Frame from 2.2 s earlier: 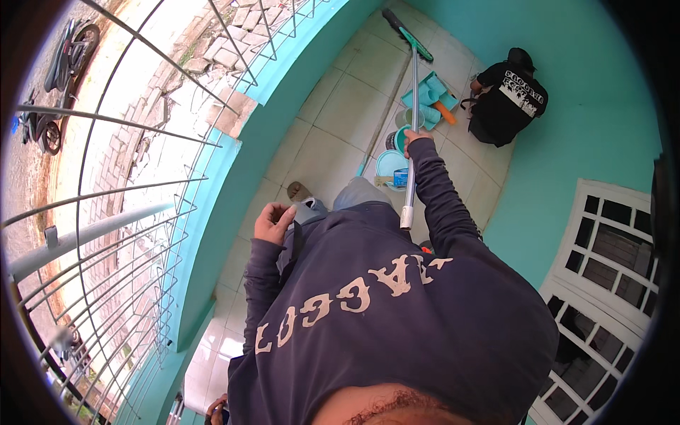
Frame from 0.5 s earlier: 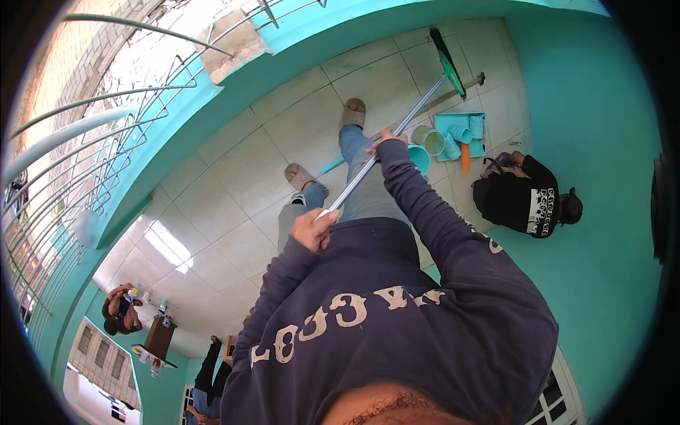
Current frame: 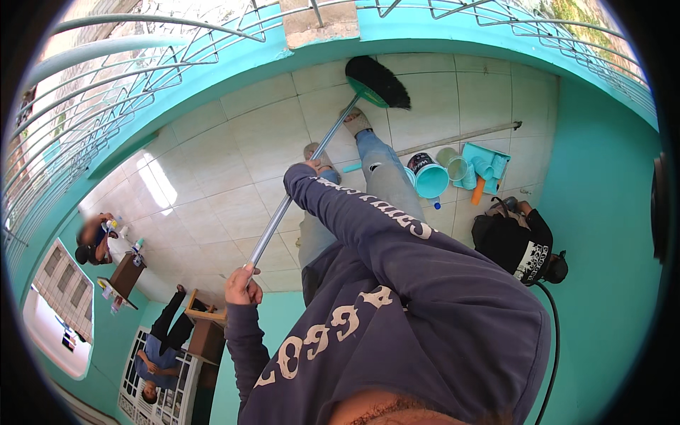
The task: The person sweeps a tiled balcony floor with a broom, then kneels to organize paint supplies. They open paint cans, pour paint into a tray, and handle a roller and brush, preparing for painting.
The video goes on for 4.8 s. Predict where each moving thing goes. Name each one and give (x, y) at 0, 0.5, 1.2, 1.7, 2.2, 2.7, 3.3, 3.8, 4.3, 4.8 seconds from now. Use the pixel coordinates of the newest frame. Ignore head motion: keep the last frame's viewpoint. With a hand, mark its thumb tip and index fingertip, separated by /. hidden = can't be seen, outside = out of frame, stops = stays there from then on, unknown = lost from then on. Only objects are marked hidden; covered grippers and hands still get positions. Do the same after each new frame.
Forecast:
broom with green head and metal handle: (324, 143) (412, 146) (218, 230) (196, 192) (195, 201) (124, 232) (120, 237) (156, 251) (89, 242) (114, 246)
left hand: (245, 264)/(258, 274) (331, 226)/(339, 214) (171, 317)/(173, 311) (149, 274)/(153, 267) (144, 263)/(143, 257) (108, 307)/(106, 304) (109, 295)/(108, 291) (127, 281)/(126, 279) (75, 281)/(73, 278) (89, 262)/(88, 261)
right hand: (308, 163)/(311, 164) (397, 154)/(403, 156) (217, 228)/(229, 223) (210, 196)/(216, 192) (220, 195)/(225, 193) (139, 229)/(140, 230) (139, 235)/(140, 231) (181, 229)/(185, 228) (105, 223)/(103, 227) (135, 230)/(136, 229)

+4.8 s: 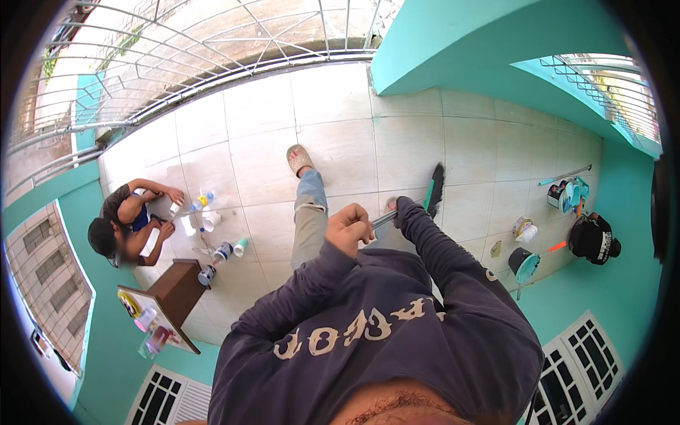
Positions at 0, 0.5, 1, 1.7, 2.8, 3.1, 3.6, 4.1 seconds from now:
broom with green head and metal handle: (409, 210) (236, 87) (223, 75) (244, 95) (433, 309) (465, 350) (467, 351) (529, 352)
left hand: (362, 230)/(362, 229) (59, 163)/(68, 152) (146, 111)/(152, 101) (206, 189)/(205, 180) (462, 376)/(471, 376) (464, 365)/(463, 354) (444, 368)/(460, 358) (536, 361)/(536, 356)
right hand: (375, 206)/(380, 205) (251, 109)/(246, 117) (239, 74)/(244, 76) (265, 98)/(264, 103) (412, 281)/(417, 262) (423, 355)/(431, 334) (434, 371)/(432, 357) (513, 359)/(514, 346)

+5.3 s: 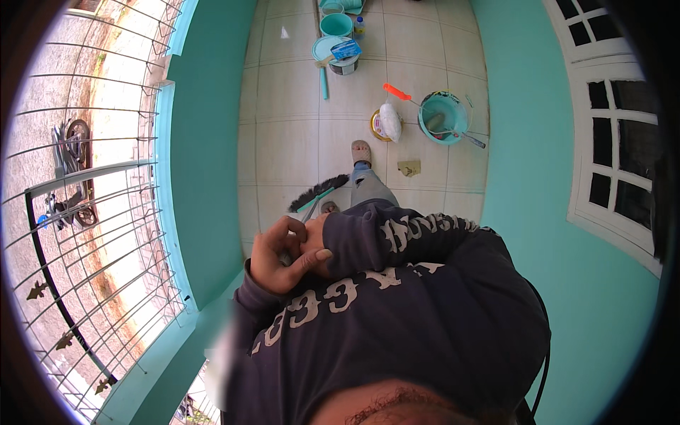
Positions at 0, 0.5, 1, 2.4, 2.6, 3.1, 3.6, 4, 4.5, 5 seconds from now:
broom with green head and metal handle: (309, 212) (311, 146) (310, 145) (312, 301) (328, 315) (361, 344) (369, 365) (373, 378) (326, 390) (285, 411)
left hand: (320, 252)/(302, 242) (319, 148)/(304, 151) (324, 140)/(304, 144) (327, 352)/(313, 343) (335, 366)/(325, 360) (396, 384)/(384, 380) (401, 397)/(392, 395) (359, 414)/(351, 412) (332, 422)/(324, 421) outside/(255, 424)
right hand: (315, 264)/(311, 260) (319, 191)/(312, 194) (310, 193)/(298, 198) (318, 347)/(316, 342) (329, 360)/(326, 355) (378, 379)/(372, 372) (382, 396)/(378, 390) (353, 411)/(348, 407) (328, 415)/(326, 408) (311, 413)/(306, 402)

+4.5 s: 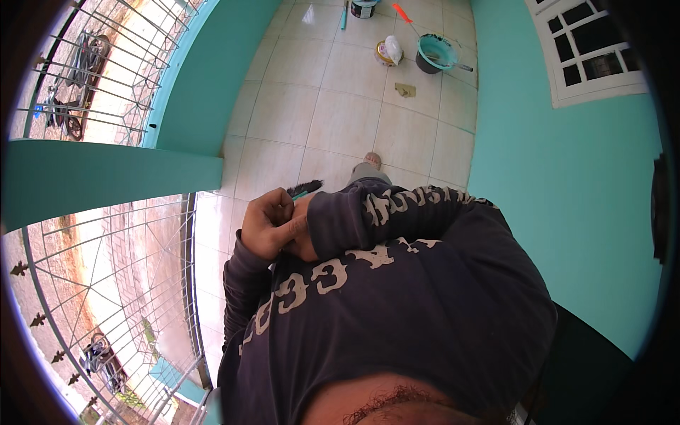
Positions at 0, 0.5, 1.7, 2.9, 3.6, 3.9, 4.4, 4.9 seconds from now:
broom with green head and metal handle: (300, 197) (214, 192) (203, 133) (195, 118) (195, 131) (195, 131) hidden hidden
left hand: (308, 217)/(288, 220) (129, 174)/(143, 176) (140, 123)/(142, 129) (115, 117)/(111, 134) (241, 108)/(241, 114) (273, 112)/(274, 114) (307, 42)/(304, 48) outside
right hand: (293, 244)/(290, 243) (263, 211)/(261, 192) (197, 182)/(211, 169) (261, 75)/(271, 78) (283, 76)/(290, 76) (332, 86)/(338, 90) (363, 43)/(369, 54) (361, 19)/(363, 32)

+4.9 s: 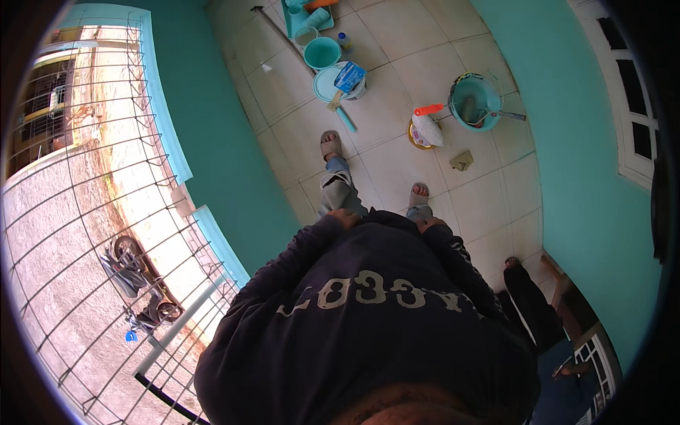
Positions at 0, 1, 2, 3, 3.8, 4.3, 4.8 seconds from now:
round lid smeared with turquoise paint: (333, 83) (330, 88) (367, 64) (301, 41) (323, 52) (326, 54) (330, 60)
dark paint bucket with white lid: (351, 85) (351, 85) (351, 85) (357, 86) (376, 99) (373, 96) (368, 89)
blue printed packet: (350, 78) (350, 78) (405, 84) (367, 94) hidden hidden hidden
left hand: (357, 229)/(358, 223) (319, 90)/(315, 90) (351, 44)/(351, 45) (303, 45)/(296, 43) (334, 69)/(331, 62) (331, 59)/(320, 40) (326, 55)/(320, 47)
right hand: (416, 222)/(424, 226) (361, 99)/(365, 101) (407, 95)/(414, 92) (369, 89)/(376, 93) (393, 97)/(399, 97) (388, 95)/(394, 94) (327, 58)/(331, 50)

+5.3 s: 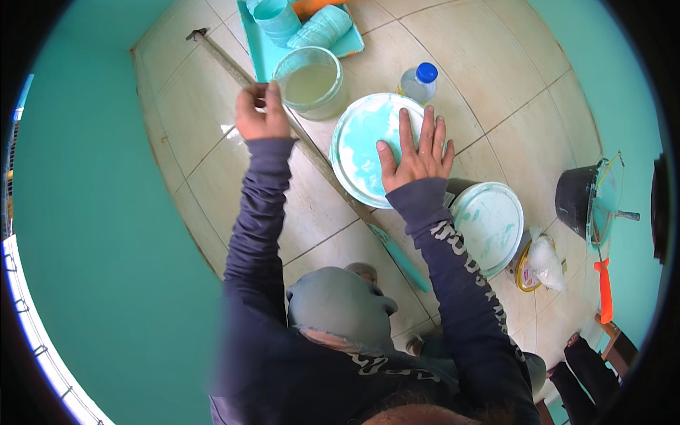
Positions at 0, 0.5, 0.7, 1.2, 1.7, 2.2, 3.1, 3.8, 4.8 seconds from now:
dark paint bucket with white lid: (483, 227) (476, 222) (477, 227) (485, 226) (491, 240) (473, 290) (272, 304) (302, 288) (302, 288)
turquoise paint tray with rollers: (300, 29) (300, 29) (300, 29) (300, 29) (300, 29) (300, 29) (300, 29) (292, 28) (279, 45)
left hand: (285, 87)/(277, 88) (380, 133)/(367, 102) (375, 135)/(359, 105) (458, 252)/(451, 189) (466, 272)/(467, 200) (330, 404)/(363, 322) (259, 322)/(252, 305) (241, 65)/(228, 74) (233, 62)/(235, 79)
right hand: (388, 145)/(408, 113) (499, 224)/(525, 203) (484, 230)/(507, 211) (516, 238)/(512, 233) (527, 252)/(520, 256) (564, 358)/(593, 320) (297, 305)/(293, 287) (402, 207)/(412, 183) (399, 205)/(405, 178)

